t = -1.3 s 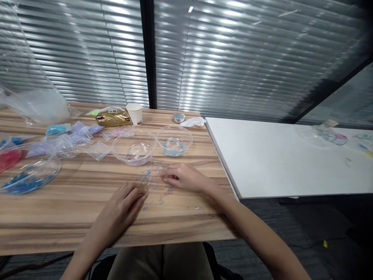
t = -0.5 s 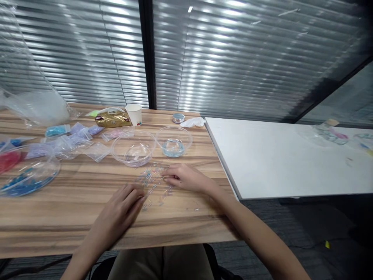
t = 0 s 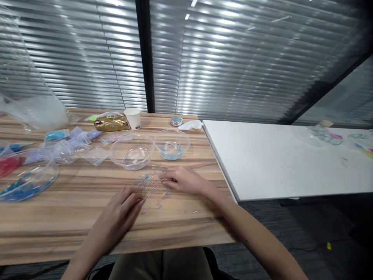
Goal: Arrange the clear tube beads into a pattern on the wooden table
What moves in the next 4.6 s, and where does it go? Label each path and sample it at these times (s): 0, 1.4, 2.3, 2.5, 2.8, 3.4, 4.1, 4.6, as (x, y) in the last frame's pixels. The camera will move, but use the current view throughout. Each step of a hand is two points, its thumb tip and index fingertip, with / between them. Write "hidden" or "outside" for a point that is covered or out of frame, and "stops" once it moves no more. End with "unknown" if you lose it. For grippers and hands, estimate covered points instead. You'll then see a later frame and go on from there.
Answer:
left hand: (142, 204)/(144, 203) (141, 204)/(144, 204) (142, 205)/(145, 204) (142, 205)/(145, 204) (142, 204)/(144, 204) (141, 203)/(146, 203) (131, 223)/(139, 206) (130, 227)/(133, 201)
right hand: (165, 182)/(166, 186) (166, 181)/(169, 187) (167, 180)/(169, 185) (167, 179)/(169, 185) (166, 179)/(168, 184) (163, 178)/(157, 178) (168, 170)/(163, 170) (170, 168)/(166, 169)

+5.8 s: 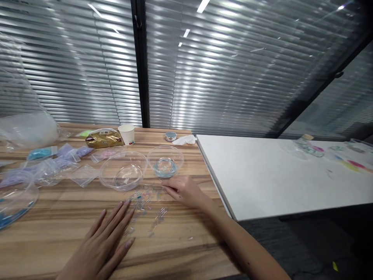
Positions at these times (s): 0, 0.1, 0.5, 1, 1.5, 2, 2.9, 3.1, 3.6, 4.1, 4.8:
right hand: (165, 187)/(160, 187) (164, 188)/(159, 188) (164, 189)/(161, 190) (164, 191)/(167, 198) (164, 192)/(166, 198) (164, 191)/(169, 198) (164, 192)/(167, 198) (164, 192)/(167, 199) (165, 192)/(166, 198) stops

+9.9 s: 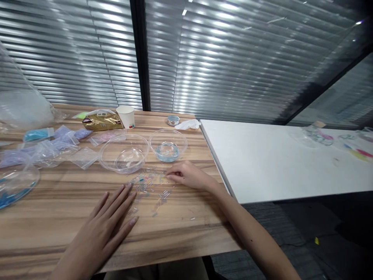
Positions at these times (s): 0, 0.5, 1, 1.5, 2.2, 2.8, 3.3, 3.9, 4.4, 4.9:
pinch of lilac tube beads: (166, 194) (166, 194) (166, 194) (164, 193) (165, 192) (147, 161) (128, 153) hidden hidden hidden
right hand: (170, 176)/(166, 181) (172, 177)/(169, 181) (171, 192)/(169, 191) (167, 193)/(165, 197) (168, 188)/(168, 194) (149, 161)/(148, 165) (128, 154)/(131, 155) (156, 191)/(151, 194) (162, 188)/(159, 189) (165, 206)/(164, 200)

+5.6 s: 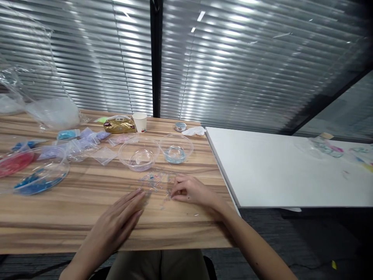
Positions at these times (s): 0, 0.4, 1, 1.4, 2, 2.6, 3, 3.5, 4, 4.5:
pile of clear pastel tube beads: (157, 185) (157, 184) (159, 184) (159, 184) (158, 182) (151, 177) (155, 186) stops
left hand: (139, 216)/(147, 196) (145, 226)/(155, 201) (147, 213)/(149, 185) (154, 207)/(154, 180) (160, 174)/(159, 170) unknown
right hand: (172, 199)/(171, 199) (175, 192)/(173, 193) (189, 208)/(185, 201) (191, 221)/(192, 189) (156, 194)/(162, 170) (160, 182)/(156, 175) (165, 179)/(158, 179) (163, 180)/(155, 179) (160, 192)/(152, 184) (159, 191)/(152, 189)

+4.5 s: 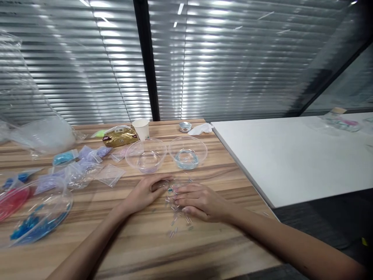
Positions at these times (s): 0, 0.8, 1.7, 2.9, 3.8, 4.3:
left hand: (168, 187)/(174, 178) (166, 186)/(172, 181) (165, 184)/(174, 182) (169, 199)/(172, 198) (169, 195)/(170, 198) (166, 191)/(169, 197)
right hand: (184, 211)/(174, 208) (188, 191)/(187, 199) (187, 192)/(184, 195) (189, 202)/(186, 205) (184, 199)/(184, 202) (184, 196)/(186, 200)

